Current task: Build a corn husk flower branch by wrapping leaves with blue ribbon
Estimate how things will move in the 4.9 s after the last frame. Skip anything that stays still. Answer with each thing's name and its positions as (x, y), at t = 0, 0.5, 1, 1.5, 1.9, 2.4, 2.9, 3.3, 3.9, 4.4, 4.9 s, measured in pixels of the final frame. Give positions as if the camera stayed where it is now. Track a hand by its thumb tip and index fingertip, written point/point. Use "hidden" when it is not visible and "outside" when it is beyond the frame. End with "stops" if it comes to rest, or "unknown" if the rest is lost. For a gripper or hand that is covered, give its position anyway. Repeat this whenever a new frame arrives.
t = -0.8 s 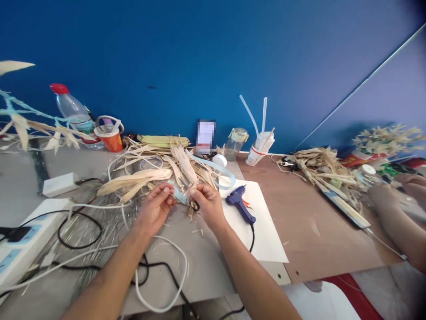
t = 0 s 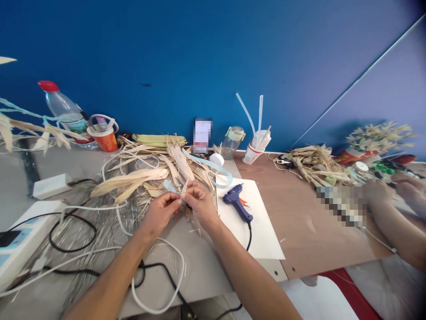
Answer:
small corn husk leaf: (184, 190) (178, 188) (175, 189) (169, 188) (169, 185) (177, 190) (185, 192) (184, 192) (185, 191) (183, 193) (180, 190)
left hand: (184, 200)/(183, 201) (178, 196)/(177, 198) (177, 195)/(175, 196) (172, 192)/(168, 193) (173, 193)/(171, 195) (179, 197)/(177, 202) (185, 202)/(182, 206) (182, 202)/(180, 206) (182, 201)/(182, 204) (184, 199)/(182, 204) (180, 198)/(177, 200)
right hand: (182, 194)/(184, 197) (193, 188)/(193, 180) (178, 200)/(176, 190) (200, 184)/(198, 188) (206, 181)/(202, 182) (191, 187)/(191, 190) (186, 189)/(186, 196) (186, 190)/(186, 195) (184, 192)/(186, 198) (184, 191)/(186, 196) (200, 183)/(200, 180)

